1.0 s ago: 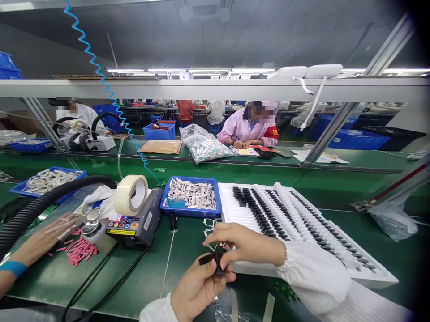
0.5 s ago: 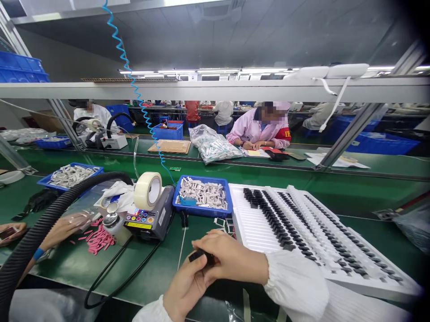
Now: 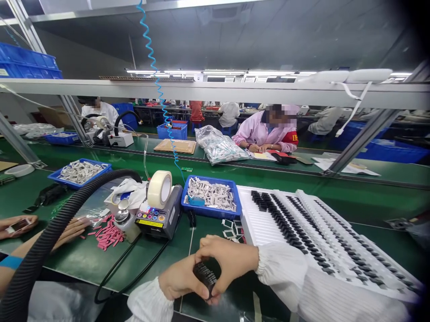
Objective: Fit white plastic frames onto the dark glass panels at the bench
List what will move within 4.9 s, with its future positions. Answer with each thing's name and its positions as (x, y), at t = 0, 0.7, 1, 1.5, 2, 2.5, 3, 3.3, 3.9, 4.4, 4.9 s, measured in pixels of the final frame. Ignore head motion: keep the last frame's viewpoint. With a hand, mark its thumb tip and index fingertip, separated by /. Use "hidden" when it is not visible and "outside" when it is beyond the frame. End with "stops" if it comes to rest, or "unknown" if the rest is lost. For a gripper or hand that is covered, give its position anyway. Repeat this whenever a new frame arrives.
stack of dark glass panels: (206, 276) (199, 219) (196, 219) (202, 220) stops
small bunch of dark glass panels: hidden hidden hidden hidden hidden hidden (264, 202) (264, 197) (250, 253) (235, 248) (233, 244)
small bunch of dark glass panels: (256, 197) (256, 197) (256, 197) (256, 197) (256, 197) (256, 197) (256, 197) (256, 197) (256, 197) (257, 198) (249, 224)
left hand: (209, 298)/(221, 260) (200, 231)/(203, 232) (201, 229)/(204, 227) (202, 231)/(205, 228) (203, 232)/(206, 228) (202, 232)/(206, 229) (203, 232)/(206, 229) (207, 232)/(211, 231) (249, 234)/(261, 247) (235, 234)/(239, 240) (231, 227)/(239, 234)
right hand: (215, 302)/(198, 267) (201, 225)/(202, 217) (203, 229)/(204, 223) (261, 202)/(261, 196) (263, 208)/(262, 201) (262, 208)/(262, 202) (261, 209)/(260, 205) (260, 203)/(259, 201) (251, 218)/(246, 204) (259, 203)/(259, 198) (253, 222)/(249, 217)

